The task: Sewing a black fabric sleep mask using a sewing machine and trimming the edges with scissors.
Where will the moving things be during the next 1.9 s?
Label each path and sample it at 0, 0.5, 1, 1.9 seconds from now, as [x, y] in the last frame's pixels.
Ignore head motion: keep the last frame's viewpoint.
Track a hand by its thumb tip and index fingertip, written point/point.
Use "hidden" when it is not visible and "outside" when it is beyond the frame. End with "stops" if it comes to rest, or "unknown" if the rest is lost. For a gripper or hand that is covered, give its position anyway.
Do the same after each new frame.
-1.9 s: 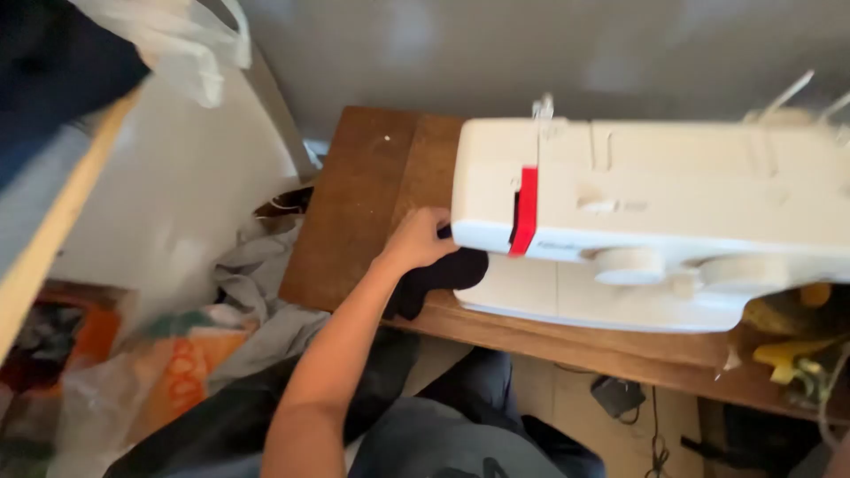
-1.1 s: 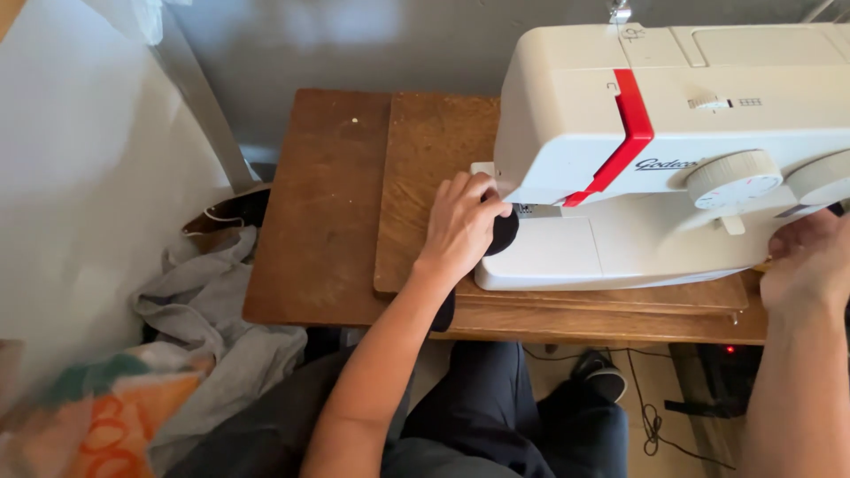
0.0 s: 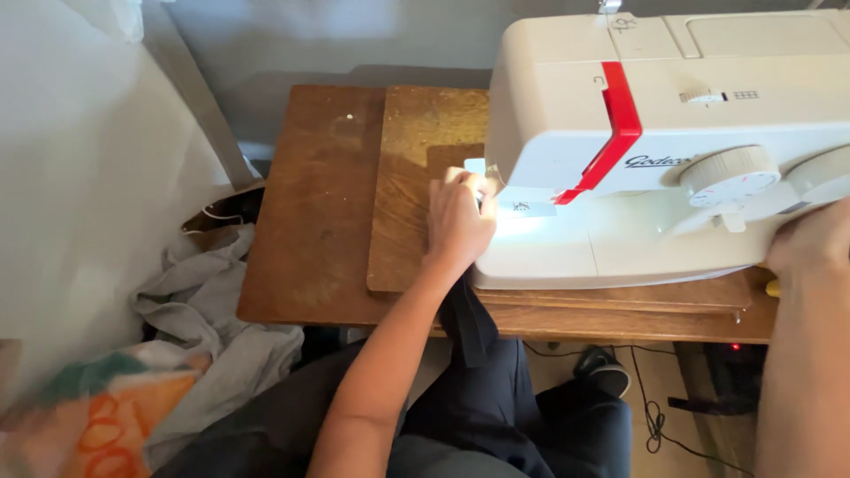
black fabric sleep mask: [464, 295] [445, 274] [475, 271] [465, 276]
left hand: [486, 198]/[489, 202] [439, 156]/[442, 155] [515, 223]/[493, 211] [508, 202]/[492, 208]
right hand: [843, 169]/[806, 137] [632, 259]/[643, 252] [547, 207]/[561, 202] [531, 202]/[553, 189]

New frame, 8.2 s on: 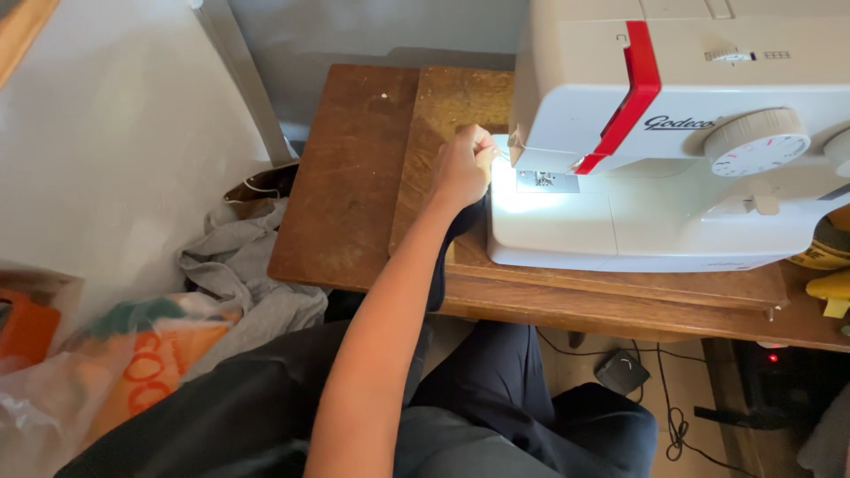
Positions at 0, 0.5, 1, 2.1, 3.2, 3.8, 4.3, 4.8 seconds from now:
black fabric sleep mask: [450, 242] [440, 242] [444, 253] [451, 317] [469, 318] [478, 317] [484, 319] [487, 325]
left hand: [495, 150]/[493, 150] [499, 163]/[494, 143] [468, 142]/[457, 159] [470, 240]/[459, 260] [487, 242]/[473, 264] [492, 241]/[479, 267] [500, 243]/[486, 267] [503, 246]/[489, 270]

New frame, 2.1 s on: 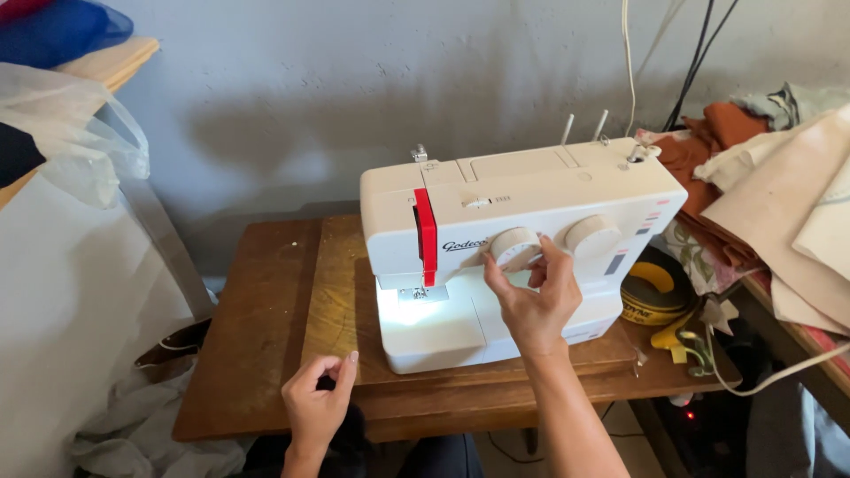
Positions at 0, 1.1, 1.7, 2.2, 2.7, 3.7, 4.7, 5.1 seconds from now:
black fabric sleep mask: [343, 432] [354, 427] [358, 423] [364, 424] [367, 428] [409, 395] [410, 375] [419, 364]
left hand: [352, 355]/[346, 375] [362, 353]/[354, 375] [362, 352]/[356, 377] [369, 353]/[361, 376] [372, 354]/[364, 378] [421, 322]/[387, 326] [400, 306]/[392, 309] [408, 298]/[396, 295]
right hand: [491, 255]/[541, 243] [493, 265]/[543, 237] [562, 240]/[606, 244] [555, 247]/[612, 233] [555, 243]/[605, 240] [412, 375]/[418, 379] [426, 394]/[423, 382] [439, 380]/[436, 372]

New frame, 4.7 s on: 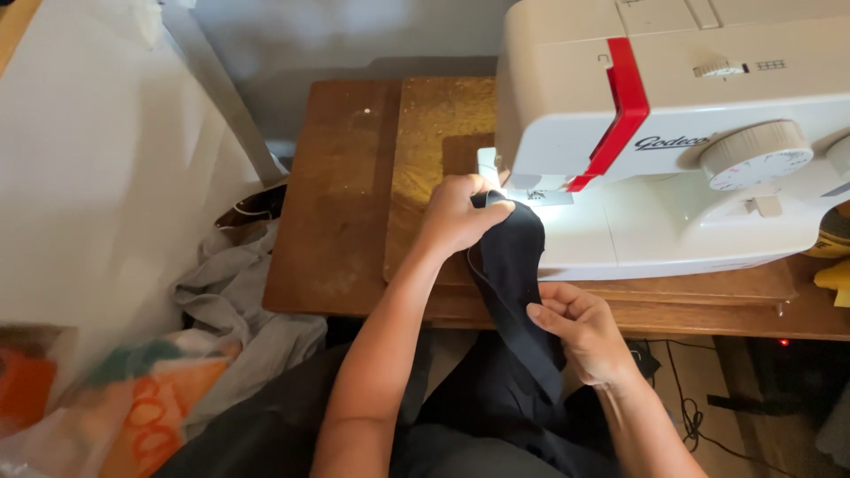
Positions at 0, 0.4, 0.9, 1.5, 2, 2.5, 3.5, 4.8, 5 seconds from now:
black fabric sleep mask: [514, 285] [521, 273] [528, 275] [581, 285] [559, 248] [546, 259] [569, 248] [499, 259] [503, 256]
left hand: [511, 206]/[499, 208] [517, 196]/[500, 190] [504, 237]/[496, 222] [456, 281]/[469, 312] [471, 222]/[474, 215] [497, 185]/[491, 160] [480, 206]/[497, 208] [525, 194]/[498, 173] [531, 193]/[496, 179]
right hand: [529, 308]/[525, 294] [543, 293]/[538, 283] [548, 304]/[554, 283] [693, 299]/[683, 315] [669, 312]/[637, 282] [555, 360]/[565, 349] [622, 333]/[658, 288] [513, 291]/[536, 272] [518, 265]/[539, 226]

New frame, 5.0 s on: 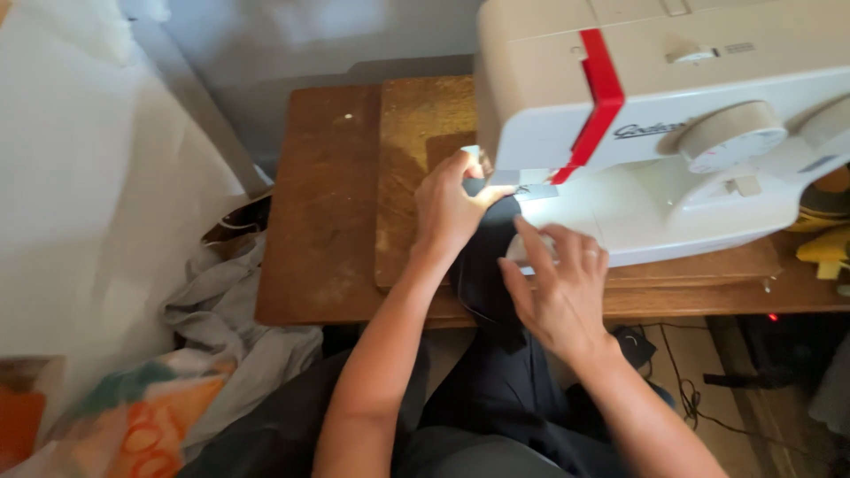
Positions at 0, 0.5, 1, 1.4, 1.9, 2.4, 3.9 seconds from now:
black fabric sleep mask: [489, 255] [488, 247] [482, 229] [479, 267] [455, 236] stops
left hand: [512, 191]/[476, 180] [474, 204]/[477, 202] [506, 222]/[493, 197] [512, 219]/[495, 208] [487, 205]/[488, 182] [484, 201]/[492, 168] [485, 200]/[491, 169]
right hand: [504, 263]/[521, 223] [478, 266]/[506, 221] [491, 281]/[514, 222] [540, 259]/[549, 213] [625, 130]/[608, 123] [621, 146]/[607, 140] [637, 216]/[629, 213]

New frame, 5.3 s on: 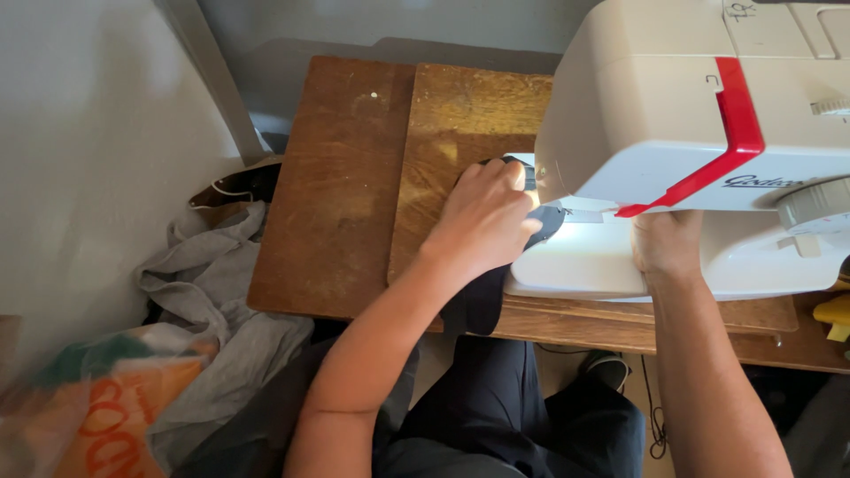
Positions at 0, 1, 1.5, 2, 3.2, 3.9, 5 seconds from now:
black fabric sleep mask: [494, 266] [498, 291] [531, 297] [541, 295] [545, 293] [562, 287] [569, 285]
left hand: [534, 230]/[518, 214] [531, 231]/[535, 230] [546, 245]/[544, 225] [552, 248]/[543, 216] [549, 248]/[545, 202] [564, 247]/[543, 194] [571, 243]/[541, 186]
right hand: [627, 212]/[622, 216] [508, 323]/[500, 327] [560, 330]/[550, 332] [573, 328]/[570, 344] [588, 325]/[573, 334] [618, 319]/[601, 317] [633, 313]/[623, 314]

